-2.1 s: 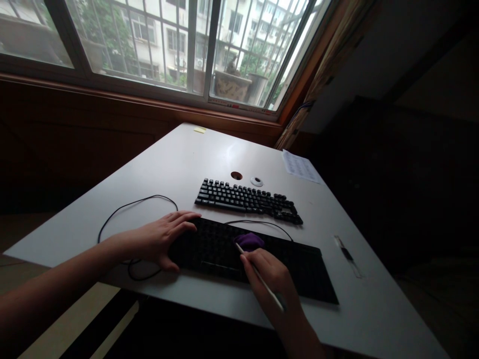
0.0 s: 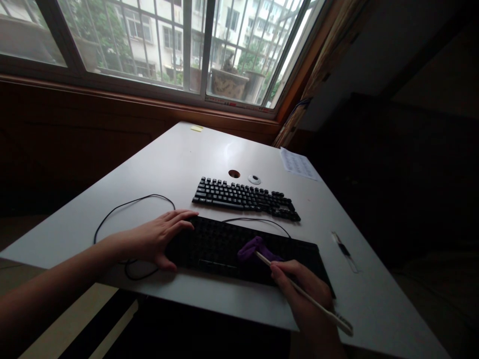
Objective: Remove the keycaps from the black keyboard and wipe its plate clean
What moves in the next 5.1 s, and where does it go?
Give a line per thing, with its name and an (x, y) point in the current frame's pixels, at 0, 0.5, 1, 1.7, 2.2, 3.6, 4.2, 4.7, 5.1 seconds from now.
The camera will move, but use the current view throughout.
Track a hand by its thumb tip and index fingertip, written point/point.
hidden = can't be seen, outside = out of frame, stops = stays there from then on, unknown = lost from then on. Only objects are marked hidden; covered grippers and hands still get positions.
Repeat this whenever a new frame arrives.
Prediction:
purple cloth: (256, 251) (255, 254) (255, 252) (255, 248) (262, 260) (262, 254) stops
white toothbrush: (302, 291) (280, 274) (268, 264) (261, 269) (320, 293) (274, 296) (287, 284) (280, 285) (279, 282)
right hand: (275, 270)/(273, 272) (276, 254)/(264, 246) (261, 257)/(256, 258) (254, 258)/(246, 258) (290, 264)/(280, 267) (261, 274)/(255, 278) (264, 266)/(265, 282) (263, 268)/(262, 281) (264, 264)/(264, 281)

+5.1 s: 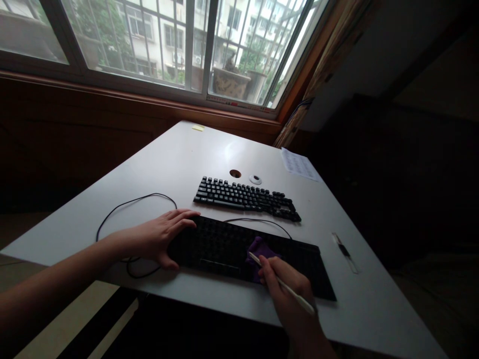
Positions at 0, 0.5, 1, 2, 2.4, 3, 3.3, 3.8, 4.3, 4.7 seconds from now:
white toothbrush: (281, 282) (288, 283) (282, 282) (287, 284) (291, 289) (285, 302) (288, 285) (286, 271) (276, 275) (276, 274)
right hand: (265, 263)/(265, 280) (266, 263)/(268, 283) (265, 263)/(267, 282) (268, 264)/(271, 286) (270, 272)/(269, 285) (265, 274)/(260, 282) (270, 264)/(267, 274) (268, 252)/(265, 266) (259, 255)/(262, 275) (258, 254)/(261, 274)

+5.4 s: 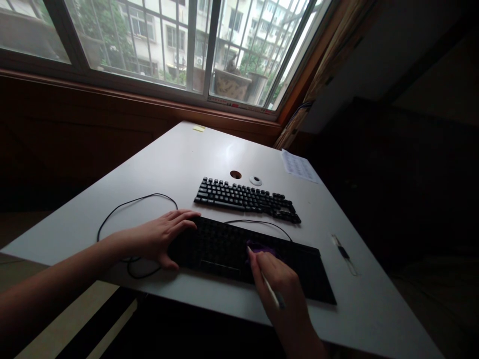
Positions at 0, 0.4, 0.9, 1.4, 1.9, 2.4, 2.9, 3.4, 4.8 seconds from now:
purple cloth: (261, 251) (259, 254) (262, 261) (254, 257) (261, 267) (303, 264) (291, 266) (267, 264) (267, 264)
white toothbrush: (265, 280) (271, 279) (295, 279) (269, 276) (278, 289) (335, 294) (317, 293) (306, 295) (294, 313)
right hand: (254, 260)/(256, 278) (258, 260)/(261, 277) (273, 261)/(274, 280) (261, 265)/(254, 252) (268, 265)/(262, 265) (311, 269)/(308, 262) (298, 270)/(297, 264) (284, 274)/(277, 264) (268, 285)/(261, 293)

